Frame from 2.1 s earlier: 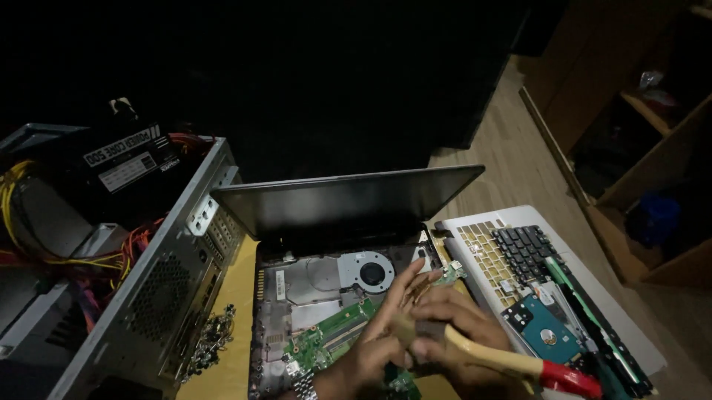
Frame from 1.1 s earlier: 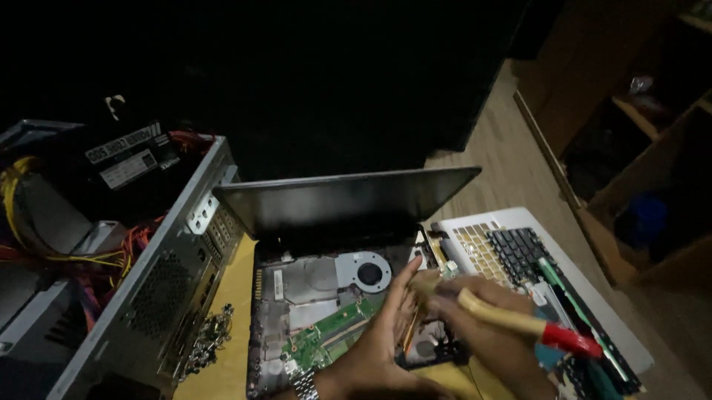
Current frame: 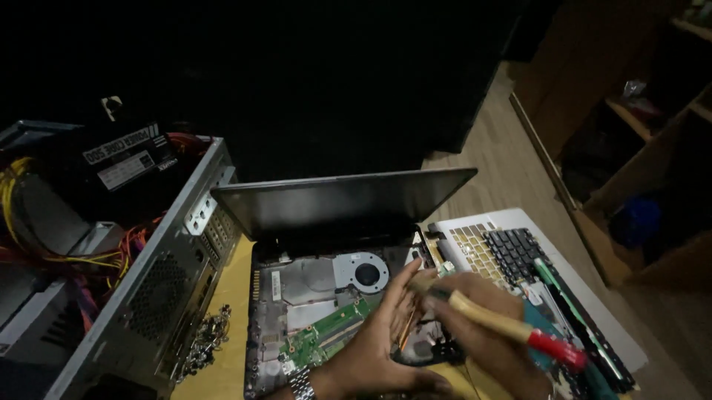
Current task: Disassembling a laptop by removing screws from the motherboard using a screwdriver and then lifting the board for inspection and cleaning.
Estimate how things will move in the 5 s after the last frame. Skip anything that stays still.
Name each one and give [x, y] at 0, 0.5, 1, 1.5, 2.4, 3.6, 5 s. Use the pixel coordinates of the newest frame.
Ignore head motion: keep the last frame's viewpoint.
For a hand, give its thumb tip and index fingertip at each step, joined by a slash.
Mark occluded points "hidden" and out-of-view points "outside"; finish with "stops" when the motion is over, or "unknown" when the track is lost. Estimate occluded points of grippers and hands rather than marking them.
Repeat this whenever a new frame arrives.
wooden paintbrush with red tip: [492, 319] [480, 348] [492, 308] [470, 351] [484, 330] [491, 308] [521, 285]
copper heatsink with heat pipes: [408, 318] [413, 300] [409, 321] [413, 305] [406, 301] [404, 299] [400, 296]
left hand: [444, 380]/[415, 257] [432, 377]/[412, 256] [438, 392]/[415, 260] [438, 391]/[413, 258] [414, 345]/[430, 278] [396, 320]/[421, 268] [427, 317]/[423, 298]
right hand: [428, 304]/[434, 293] [410, 339]/[413, 331] [428, 302]/[427, 298] [411, 342]/[420, 328] [423, 330]/[419, 314] [438, 295]/[439, 284] [468, 281]/[459, 287]

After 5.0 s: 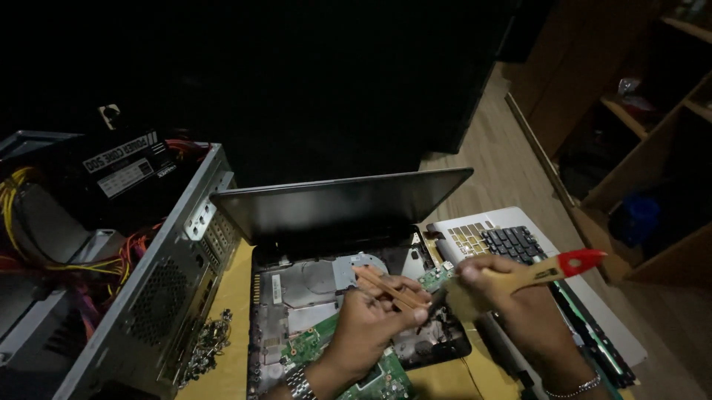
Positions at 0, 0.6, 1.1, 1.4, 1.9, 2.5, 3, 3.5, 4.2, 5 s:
wooden paintbrush with red tip: [518, 280] [492, 305] [507, 299] [511, 305] [508, 295] [512, 302] [495, 300] [480, 318] [473, 300] [485, 290]
copper heatsink with heat pipes: [398, 293] [377, 290] [377, 290] [379, 291] [381, 291] [381, 287] [382, 287] [378, 282] [393, 283] [412, 283]
left hand: [425, 313]/[422, 295] [401, 291]/[394, 277] [402, 290]/[399, 277] [406, 293]/[405, 280] [406, 294]/[403, 279] [403, 290]/[402, 276] [402, 291]/[400, 277] [400, 288]/[395, 278] [415, 304]/[415, 284] [381, 288]/[427, 268]
right hand: [466, 277]/[457, 283] [443, 295]/[444, 277] [454, 281]/[457, 262] [457, 281]/[459, 271] [456, 276]/[461, 264] [457, 281]/[462, 270] [452, 282]/[453, 277] [440, 289]/[442, 278] [438, 286]/[429, 273] [444, 294]/[451, 308]

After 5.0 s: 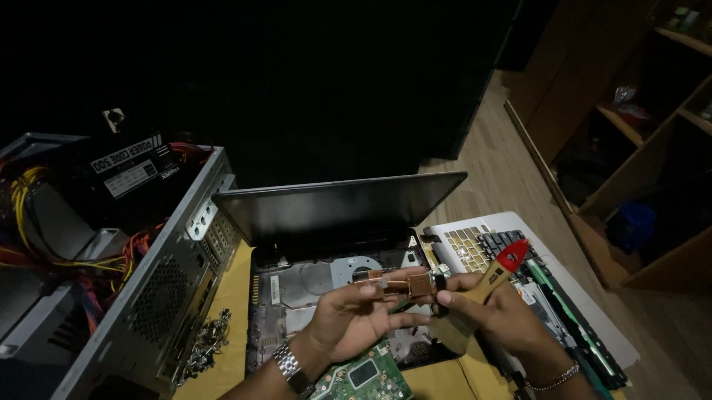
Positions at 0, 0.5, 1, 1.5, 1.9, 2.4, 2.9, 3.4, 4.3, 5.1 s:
wooden paintbrush with red tip: [481, 292] [504, 271] [471, 332] [488, 301] [496, 291] [500, 274] [504, 275] [492, 290] [503, 280] [504, 286]
copper heatsink with heat pipes: [409, 286] [403, 278] [408, 289] [405, 304] [409, 290] [409, 285] [409, 286] [416, 282] [421, 303] [417, 312]
left hand: [378, 289]/[423, 271] [396, 293]/[412, 263] [400, 290]/[404, 258] [395, 293]/[419, 269] [399, 308]/[410, 266] [391, 299]/[412, 266] [389, 295]/[412, 268] [388, 288]/[416, 260] [416, 317]/[422, 316] [423, 328]/[430, 324]
right hand: [440, 297]/[447, 310] [466, 263]/[454, 266] [412, 323]/[405, 303] [433, 296]/[429, 286] [444, 283]/[443, 272] [459, 272]/[463, 266] [460, 273]/[463, 270] [449, 290]/[443, 290] [456, 280]/[456, 277] [455, 286]/[453, 278]

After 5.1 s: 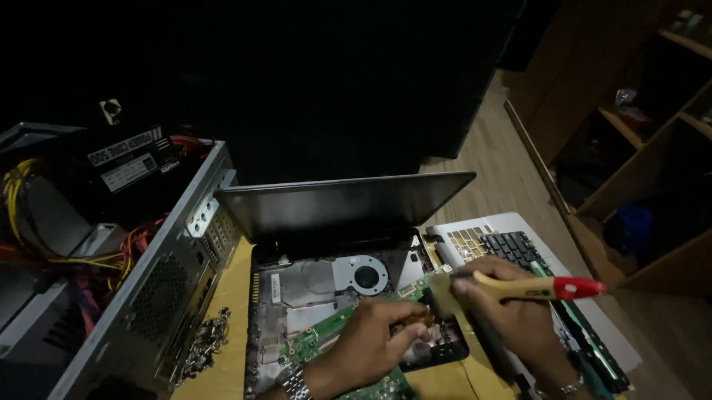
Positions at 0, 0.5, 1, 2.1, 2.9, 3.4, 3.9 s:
wooden paintbrush with red tip: [510, 289] [518, 297] [521, 304] [514, 309] [522, 303] [524, 297] [521, 293]
right hand: [460, 288]/[458, 280] [466, 294]/[462, 287] [466, 300]/[462, 289] [460, 299]/[459, 287] [463, 293]/[461, 286] [464, 286]/[463, 279] [478, 282]/[463, 282]

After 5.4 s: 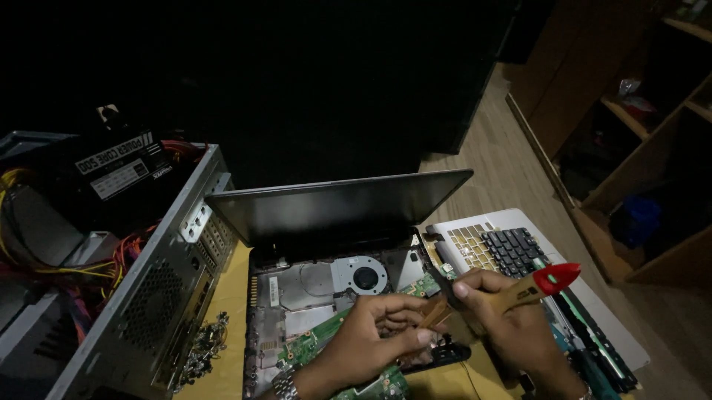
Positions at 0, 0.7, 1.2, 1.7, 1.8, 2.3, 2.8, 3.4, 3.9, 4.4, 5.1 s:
wooden paintbrush with red tip: [512, 296] [509, 290] [503, 293] [544, 292] [565, 295] [504, 306] [504, 309] [505, 306] [500, 308] [499, 318] [500, 315]
copper heatsink with heat pipes: [435, 311] [438, 326] [433, 316] [428, 312] [428, 310] [419, 327] [421, 328] [420, 325] [417, 313] [415, 294] [419, 299]
left hand: [431, 333]/[442, 310] [413, 365]/[449, 301] [416, 350]/[437, 297] [412, 347]/[431, 273] [413, 346]/[431, 271] [417, 358]/[415, 264] [419, 360]/[421, 266] [415, 358]/[417, 266] [415, 352]/[417, 261] [413, 346]/[406, 251] [418, 351]/[407, 248]
right hand: [458, 287]/[451, 300] [462, 280]/[457, 294] [455, 280]/[442, 284] [532, 265]/[484, 263] [550, 266]/[492, 266] [459, 307]/[449, 283] [454, 314]/[442, 295] [450, 309]/[440, 292] [448, 314]/[438, 295] [444, 326]/[430, 309] [448, 327]/[438, 320]

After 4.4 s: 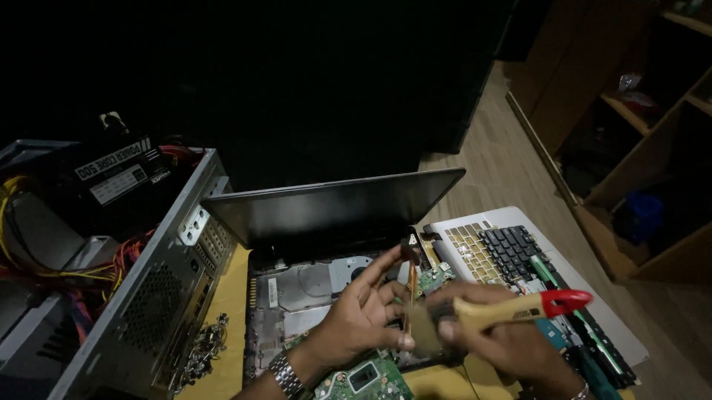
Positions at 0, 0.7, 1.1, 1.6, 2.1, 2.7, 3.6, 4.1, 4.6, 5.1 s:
wooden paintbrush with red tip: [493, 313] [495, 311] [510, 296] [508, 304] [511, 323] [497, 324] [500, 329] [505, 322] [510, 307] [505, 323]
copper heatsink with heat pipes: [411, 291] [414, 296] [422, 312] [420, 316] [423, 315] [416, 303] [416, 294] [411, 308] [413, 317] [410, 315]
left hand: [408, 342]/[402, 249] [413, 347]/[402, 246] [414, 360]/[415, 261] [411, 365]/[422, 270] [411, 367]/[424, 271] [409, 356]/[415, 265] [405, 344]/[411, 260] [402, 341]/[413, 260] [404, 347]/[415, 263] [404, 344]/[415, 267]
right hand: [438, 322]/[425, 306] [443, 323]/[435, 316] [456, 297]/[450, 287] [454, 301]/[447, 292] [455, 294]/[461, 270] [442, 297]/[440, 284] [439, 338]/[430, 320] [442, 313]/[436, 296] [446, 306]/[439, 293] [443, 310]/[433, 295]

